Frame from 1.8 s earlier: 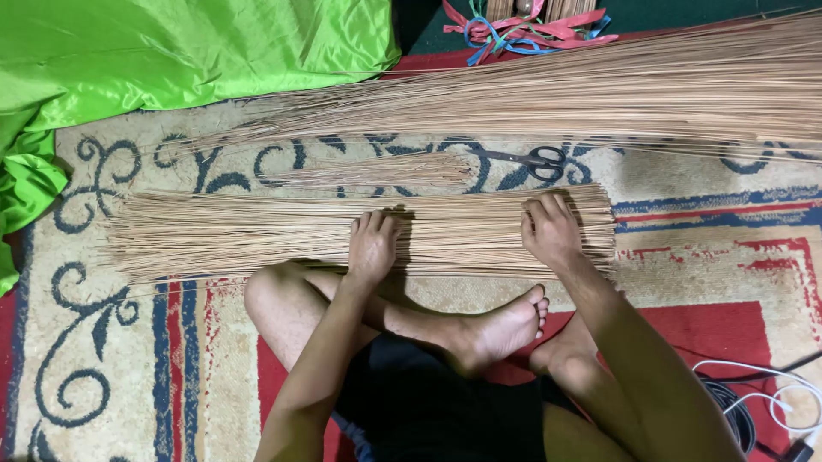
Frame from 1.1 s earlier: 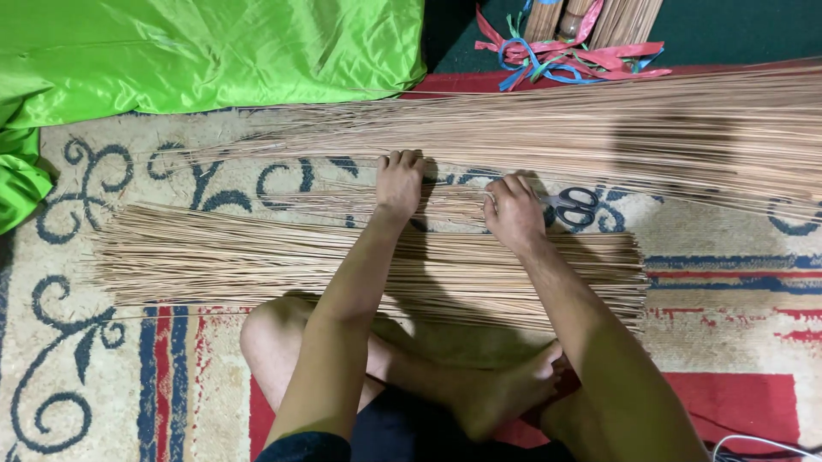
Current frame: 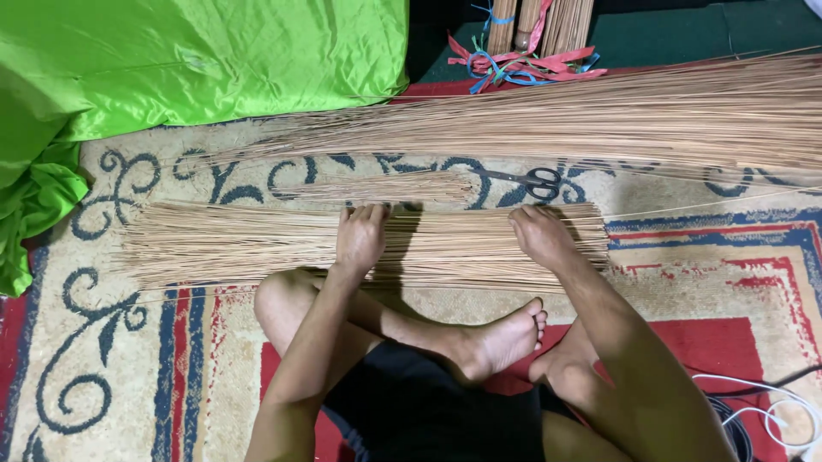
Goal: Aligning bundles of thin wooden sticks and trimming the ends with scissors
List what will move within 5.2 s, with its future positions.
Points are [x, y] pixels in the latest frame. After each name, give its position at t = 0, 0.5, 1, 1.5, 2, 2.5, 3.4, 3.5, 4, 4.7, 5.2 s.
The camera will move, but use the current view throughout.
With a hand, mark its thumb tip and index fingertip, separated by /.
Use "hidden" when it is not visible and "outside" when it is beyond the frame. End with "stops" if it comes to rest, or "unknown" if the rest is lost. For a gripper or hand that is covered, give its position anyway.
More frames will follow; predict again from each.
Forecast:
long thin wooden stick: [501, 217] [495, 219] [486, 228] [468, 229] [464, 232] [474, 231] [469, 229] stops
left hand: [383, 221]/[384, 217] [447, 237]/[449, 236] [457, 243]/[455, 243] [415, 238]/[413, 239] [436, 243]/[437, 244] [468, 242]/[472, 241] [463, 237]/[463, 239] [460, 235]/[461, 237] [462, 228]/[462, 227] [466, 232]/[463, 239] [463, 227]/[461, 235]
right hand: [512, 225]/[513, 222] [490, 236]/[489, 232] [493, 239]/[492, 236] [524, 239]/[525, 237] [509, 243]/[511, 241] [515, 243]/[515, 240] [604, 244]/[599, 236] [617, 235]/[616, 219] [612, 205]/[621, 196] [624, 207]/[634, 196] [627, 202]/[638, 191]

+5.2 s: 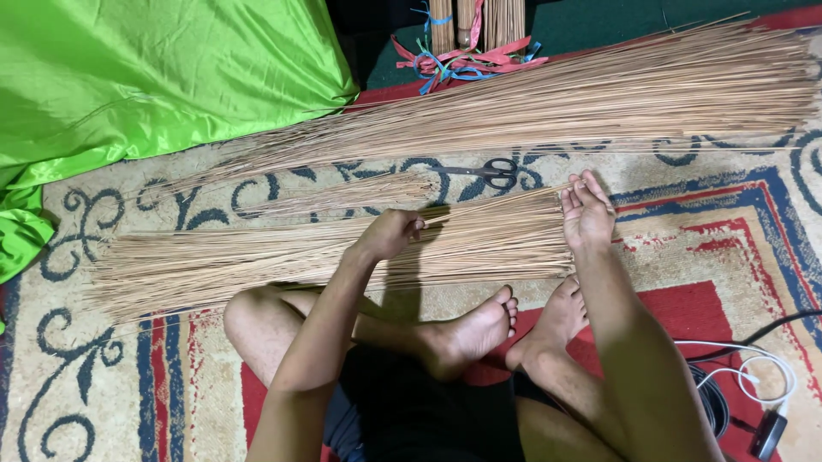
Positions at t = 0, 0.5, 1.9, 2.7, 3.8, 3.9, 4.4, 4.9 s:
long thin wooden stick: [429, 222] [439, 219] [448, 229] [478, 227] [492, 229] [490, 237] [495, 236] [498, 231]
left hand: [421, 225]/[421, 234] [427, 223]/[425, 232] [395, 242]/[405, 238] [397, 247]/[406, 242] [406, 246]/[415, 245] [415, 247]/[425, 246] [433, 255]/[433, 248] [399, 215]/[401, 203]
right hand: [576, 183]/[586, 171] [593, 170]/[614, 152] [496, 235]/[488, 231] [496, 235]/[492, 233] [496, 239]/[487, 240] [470, 249]/[462, 249] [446, 239]/[442, 245] [443, 222]/[441, 232]

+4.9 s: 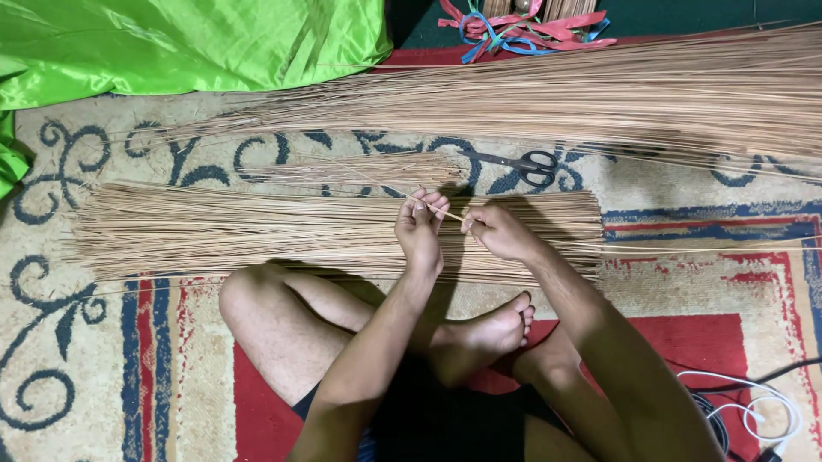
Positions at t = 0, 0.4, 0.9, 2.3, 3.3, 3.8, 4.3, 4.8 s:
black-handled scissors: [518, 163] [517, 164] [505, 166] [446, 187] [463, 161] [507, 164] stops
long thin wooden stick: [529, 240] [508, 226] [507, 226] [505, 231] [514, 232] [532, 237] [567, 239] [584, 235]
left hand: [419, 204]/[423, 192] [413, 202]/[417, 192] [415, 201]/[420, 189] [417, 199]/[427, 191] [417, 207]/[422, 196] [413, 212]/[418, 200] [377, 203]/[382, 191] [388, 218]/[362, 195]
right hand: [470, 222]/[466, 233] [540, 175]/[542, 163] [527, 191]/[533, 175] [457, 200]/[467, 186] [484, 181]/[492, 171] [532, 174]/[530, 161] [479, 227]/[477, 234] [475, 228]/[472, 225]

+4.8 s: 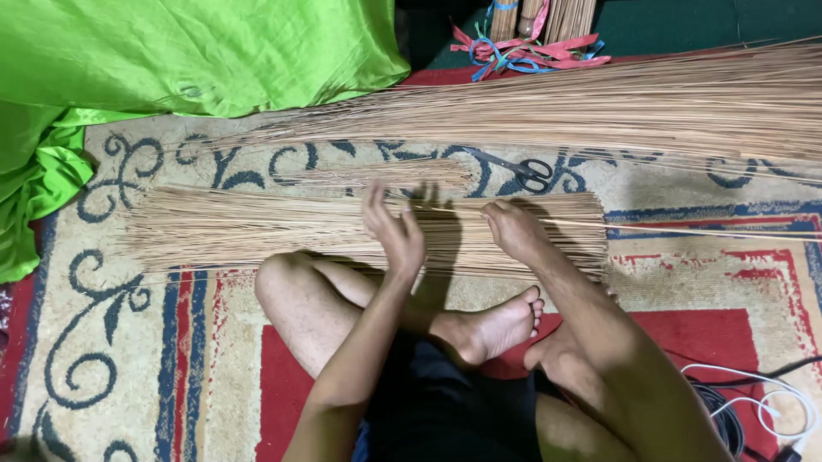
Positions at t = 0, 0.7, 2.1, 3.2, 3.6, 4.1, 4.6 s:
long thin wooden stick: [584, 223] [580, 225] [474, 233] [437, 237] hidden hidden hidden
left hand: [405, 206]/[384, 184] [416, 228]/[417, 222] [457, 238]/[462, 237] [416, 247]/[421, 246] [414, 243]/[424, 237] [375, 201]/[368, 200] [377, 199]/[369, 201]
right hand: [485, 220]/[482, 218] [507, 226]/[509, 226] [480, 240]/[480, 238] [520, 239]/[518, 237] [522, 241]/[517, 235] [476, 228]/[463, 213] [446, 211]/[444, 195]

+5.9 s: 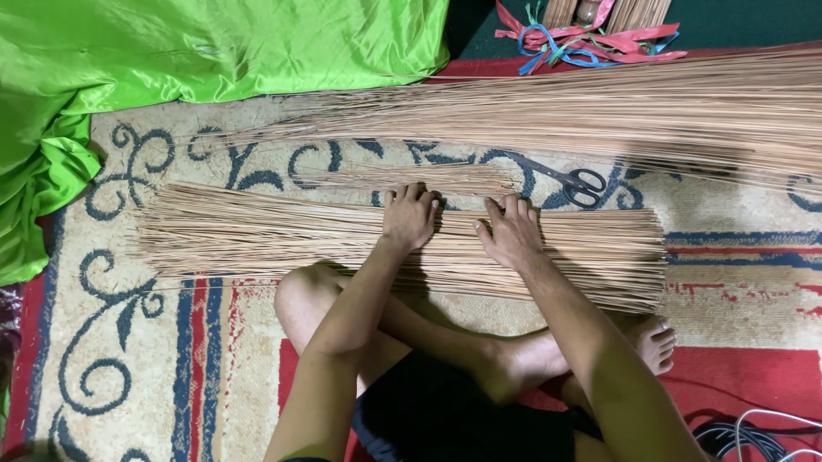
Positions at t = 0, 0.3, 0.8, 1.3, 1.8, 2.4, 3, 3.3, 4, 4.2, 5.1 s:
long thin wooden stick: hidden hidden hidden hidden [462, 138] [491, 152] [502, 227] [508, 244] [493, 252] [492, 254] [495, 259]
left hand: [439, 203]/[432, 201] [444, 203]/[436, 201] [433, 192]/[437, 169] [443, 195]/[450, 156] [447, 140]/[450, 139] [452, 152]/[457, 147] [450, 240]/[454, 236] [482, 254]/[487, 251] [457, 258]/[464, 258] [443, 258]/[448, 256] [483, 271]/[486, 270]
right hand: [478, 227]/[488, 203] [485, 223]/[494, 210] [484, 222]/[493, 211] [485, 221]/[496, 210] [489, 213]/[497, 204] [507, 194]/[514, 178] [540, 247]/[540, 241] [522, 260]/[528, 259] [536, 267]/[534, 259] [548, 266]/[546, 261] [506, 272]/[508, 269]

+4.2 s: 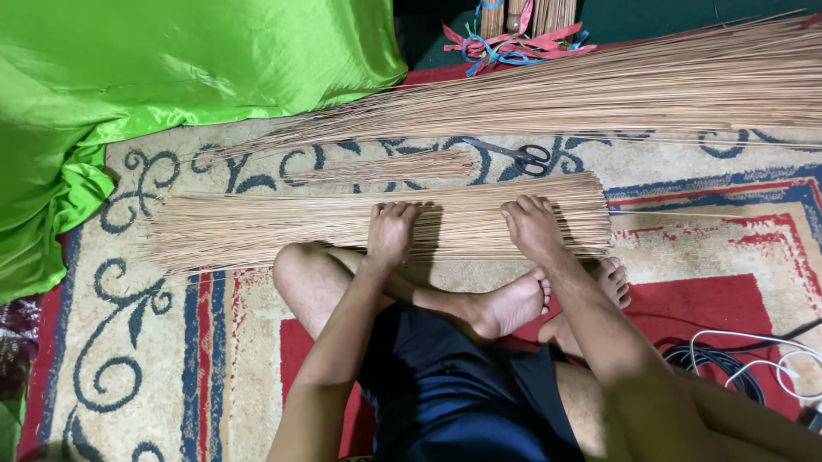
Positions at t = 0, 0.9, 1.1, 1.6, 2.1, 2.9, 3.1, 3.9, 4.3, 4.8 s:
long thin wooden stick: [456, 209] [458, 213] [451, 204] [456, 203] [458, 206] [453, 190] stops
left hand: [415, 217]/[419, 216] [449, 223]/[452, 222] [430, 215]/[434, 212] [446, 210]/[450, 209] [453, 213]/[455, 213] [439, 199]/[441, 196] [435, 199]/[438, 194] [443, 196]/[444, 199] [442, 198]/[439, 206] [443, 195]/[439, 205]
right hand: [504, 214]/[502, 210] [469, 222]/[470, 220] [499, 213]/[498, 209] [546, 211]/[545, 204] [601, 214]/[600, 206] [612, 166]/[617, 156] [607, 157]/[616, 148] [603, 162]/[620, 151] [601, 165]/[618, 154] [609, 162]/[630, 146]

